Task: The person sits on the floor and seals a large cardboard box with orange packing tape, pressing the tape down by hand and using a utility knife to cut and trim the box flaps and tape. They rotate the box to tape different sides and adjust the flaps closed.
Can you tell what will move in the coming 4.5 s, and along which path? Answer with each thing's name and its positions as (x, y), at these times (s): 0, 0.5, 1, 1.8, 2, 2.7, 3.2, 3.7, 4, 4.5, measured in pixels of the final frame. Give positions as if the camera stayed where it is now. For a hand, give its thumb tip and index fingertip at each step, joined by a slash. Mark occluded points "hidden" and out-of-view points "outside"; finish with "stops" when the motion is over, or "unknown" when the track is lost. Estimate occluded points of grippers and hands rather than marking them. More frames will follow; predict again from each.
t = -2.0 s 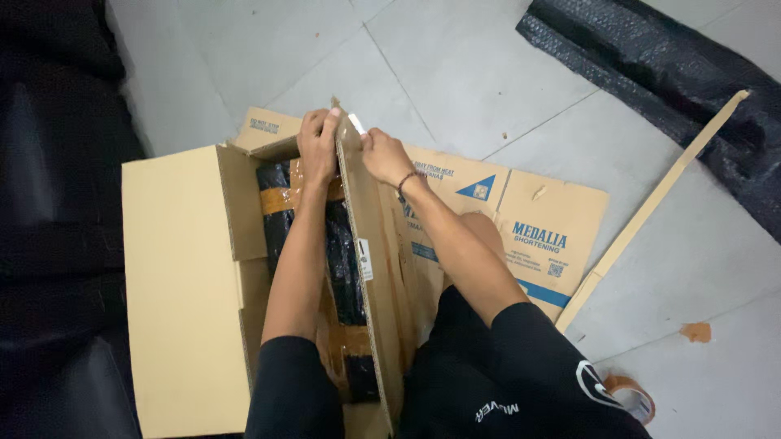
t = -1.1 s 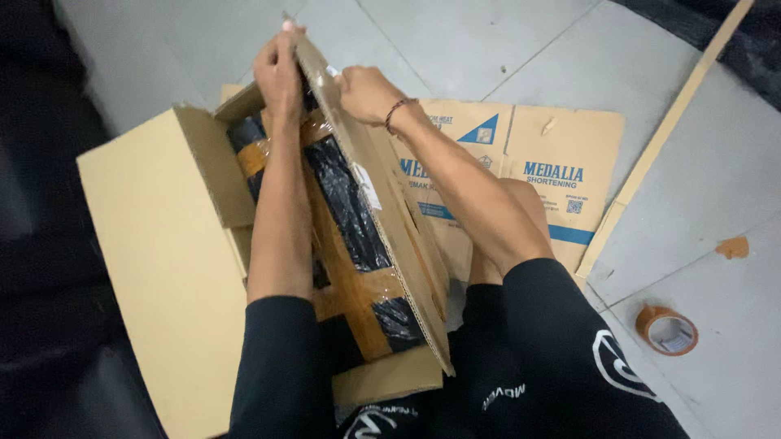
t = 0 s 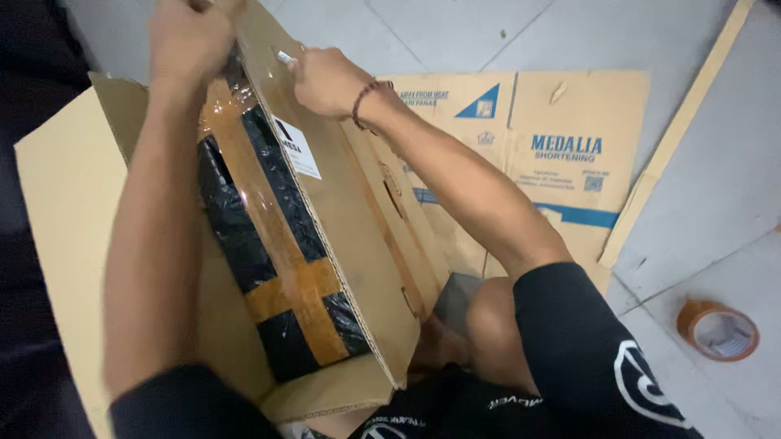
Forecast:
large open cardboard box with wrapped package: (262, 232) (258, 226) (261, 236) (265, 228) (268, 223) (274, 222) (276, 225) (276, 217) (268, 208) (259, 207)
utility knife: (289, 60) (280, 49) (286, 69) (324, 152) (333, 170) (359, 241) (390, 308) (410, 339) (459, 337) (423, 212)
left hand: outside/(227, 11) (270, 102)/(270, 110) (257, 97)/(269, 98) (250, 84)/(271, 94) (250, 82)/(272, 96) (251, 75)/(270, 96) (253, 75)/(266, 95) (248, 77)/(268, 80) (255, 80)/(269, 78) (278, 137)/(249, 114)
right hand: (292, 65)/(308, 80) (284, 51)/(306, 76) (294, 80)/(305, 89) (330, 161)/(346, 177) (336, 179)/(349, 191) (362, 253)/(376, 265) (397, 322)/(406, 320) (416, 364)/(425, 360) (477, 357)/(473, 356) (417, 216)/(400, 204)

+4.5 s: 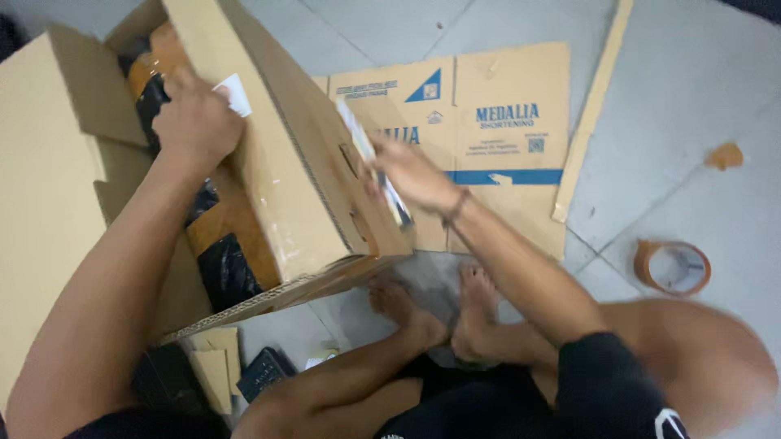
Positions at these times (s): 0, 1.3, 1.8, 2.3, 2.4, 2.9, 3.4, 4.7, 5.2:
large open cardboard box with wrapped package: (214, 177) (259, 176) (239, 151) (201, 136) (199, 134) (179, 148) (168, 146) (142, 147) (141, 146)
utility knife: (372, 159) outside outside outside outside (380, 40) (366, 59) (319, 79) (310, 64)
left hand: (230, 103)/(203, 84) (181, 299)/(160, 317) (274, 290)/(298, 281) (166, 284)/(161, 280) (176, 268)/(169, 277) (100, 277)/(113, 263) (118, 268)/(77, 292) (313, 112)/(297, 97) (321, 91)/(302, 77)
right hand: (366, 161)/(350, 153) outside outside (341, 3)/outside outside (343, 61)/(355, 65) (332, 69)/(341, 71) (347, 111)/(324, 65) (340, 101)/(323, 58)

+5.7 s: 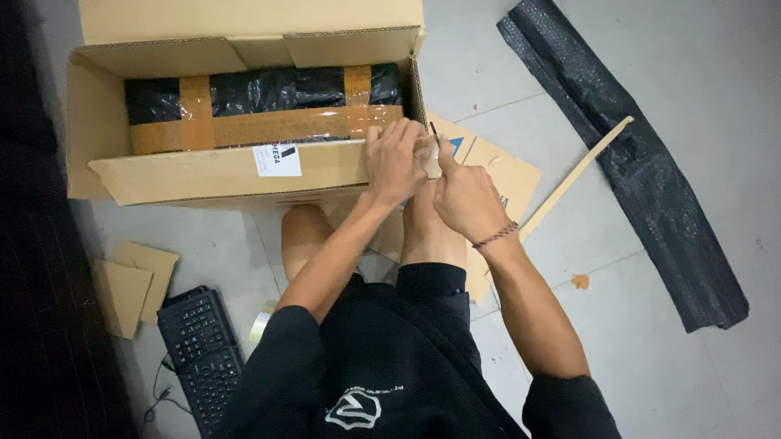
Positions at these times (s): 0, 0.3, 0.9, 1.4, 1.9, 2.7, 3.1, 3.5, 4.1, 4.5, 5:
large open cardboard box with wrapped package: (259, 107) (259, 106) (257, 107) (255, 111) (258, 109) (259, 101) (261, 103) (256, 99) (254, 108) (265, 94) (306, 89)
utility knife: (437, 139) (438, 148) (442, 157) (440, 172) (438, 184) (461, 219) (455, 164) hidden hidden hidden (419, 210)
small cardboard scrap: hidden hidden hidden hidden hidden (432, 164) (499, 208) (534, 231) (520, 248) stops
left hand: (429, 149)/(422, 140) (428, 148)/(421, 139) (430, 150)/(422, 144) (426, 152)/(422, 150) (424, 154)/(420, 153) (415, 150)/(414, 147) (407, 149)/(405, 144) (410, 151)/(400, 121) (292, 127)/(265, 90) (131, 161)/(64, 176) (220, 213)/(201, 199)
right hand: (447, 179)/(443, 140) (444, 193)/(444, 150) (449, 198)/(446, 157) (451, 216)/(444, 173) (449, 224)/(444, 180) (451, 230)/(472, 204) (425, 168)/(427, 168) (512, 233)/(528, 227) (434, 159)/(443, 135) (397, 129)/(394, 117) (439, 51)/(439, 37)

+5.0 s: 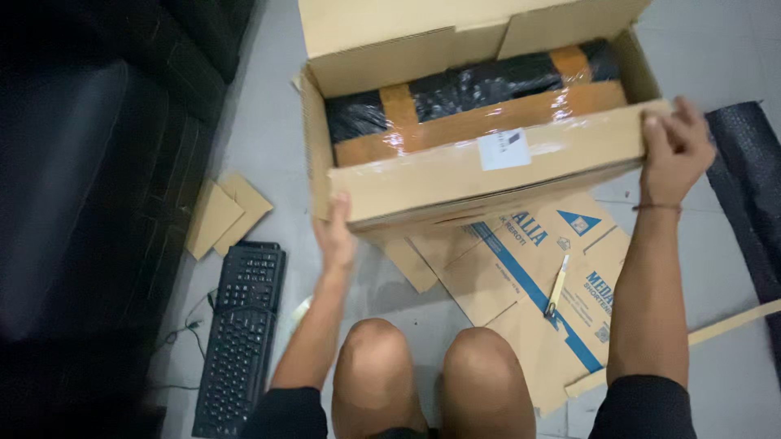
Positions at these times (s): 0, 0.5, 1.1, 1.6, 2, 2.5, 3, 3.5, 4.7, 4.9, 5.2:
large open cardboard box with wrapped package: (482, 110) (488, 106) (488, 114) (491, 112) (499, 111) (503, 112) (499, 105) (500, 98) (509, 97) (507, 102) (506, 94)
utility knife: (556, 288) (556, 288) (555, 280) (678, 149) (698, 211) (428, 117) (360, 60) (364, 59) (376, 76) (381, 78) (383, 73)
left hand: (341, 190)/(329, 171) (363, 204)/(332, 172) (359, 203)/(321, 168) (363, 194)/(324, 152) (333, 149)/(332, 141) (340, 150)/(335, 137) (345, 154)/(330, 123) (347, 153)/(335, 124) (350, 150)/(338, 123) stops
right hand: (645, 126)/(653, 111) (401, 212)/(390, 180) (541, 279)/(559, 274) (698, 129)/(679, 116) (670, 183)/(667, 188) (445, 141)/(443, 124) (372, 80)/(384, 80) (375, 80)/(390, 81) (385, 106)/(399, 93) (389, 102)/(404, 94) (390, 90)/(405, 86)

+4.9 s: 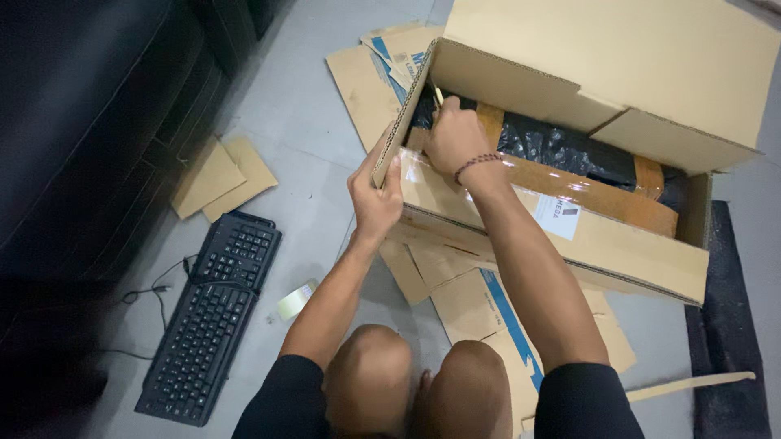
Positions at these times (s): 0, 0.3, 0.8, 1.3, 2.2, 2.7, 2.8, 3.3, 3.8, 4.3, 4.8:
large open cardboard box with wrapped package: (561, 159) (563, 151) (559, 162) (553, 176) (561, 178) (552, 177) stops
utility knife: (439, 96) (442, 90) (461, 170) (417, 167) (414, 143) (411, 145) (409, 144) (408, 142) (407, 147) (403, 173) (400, 222)
left hand: (395, 158)/(391, 129) (397, 155)/(393, 124) (400, 198)/(388, 157) (400, 148)/(400, 106) (401, 135)/(401, 106) (395, 135)/(395, 106) (393, 135)/(392, 105) (392, 133)/(397, 103) (391, 126)/(395, 98) (393, 124)/(396, 102) (398, 122)/(394, 118)
right hand: (435, 119)/(449, 115) (438, 108)/(451, 107) (461, 179)/(444, 177) (395, 184)/(423, 151) (414, 150)/(415, 152) (409, 150)/(411, 151) (407, 150)/(410, 150) (405, 151)/(411, 147) (408, 160)/(410, 161) (400, 181)/(401, 182) (396, 229)/(406, 230)

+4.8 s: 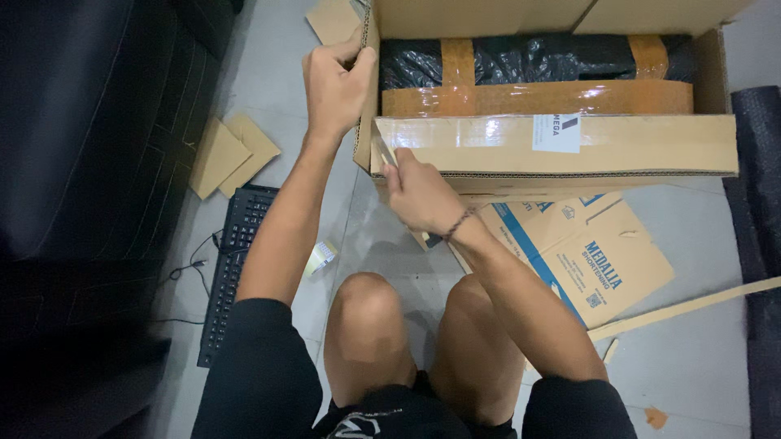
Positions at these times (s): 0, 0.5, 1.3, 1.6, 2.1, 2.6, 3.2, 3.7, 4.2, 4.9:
large open cardboard box with wrapped package: (543, 79) (542, 75) (541, 72) (546, 78) (558, 71) (562, 77) (524, 90) (518, 100) (527, 110) (518, 104)
utility knife: (388, 156) (388, 234) (706, 178) (671, 205) (696, 194) (708, 205) (757, 107) (709, 60) (634, 276) (589, 262)
left hand: (366, 49)/(363, 47) (368, 50)/(363, 22) (371, 97)/(354, 36) (408, 115)/(374, 29) (417, 76)/(395, 47) (411, 61)/(386, 18) (414, 125)/(399, 107) (463, 203)/(453, 183) (469, 209)/(467, 199) (464, 193)/(461, 180)
right hand: (384, 163)/(397, 165) (404, 245)/(393, 240) (724, 159)/(695, 162) (726, 178)/(692, 154) (742, 151)/(702, 142) (747, 178)/(710, 162) (759, 75)/(730, 62) (669, 47)/(686, 24) (575, 268)/(627, 222) (574, 255)/(567, 244)

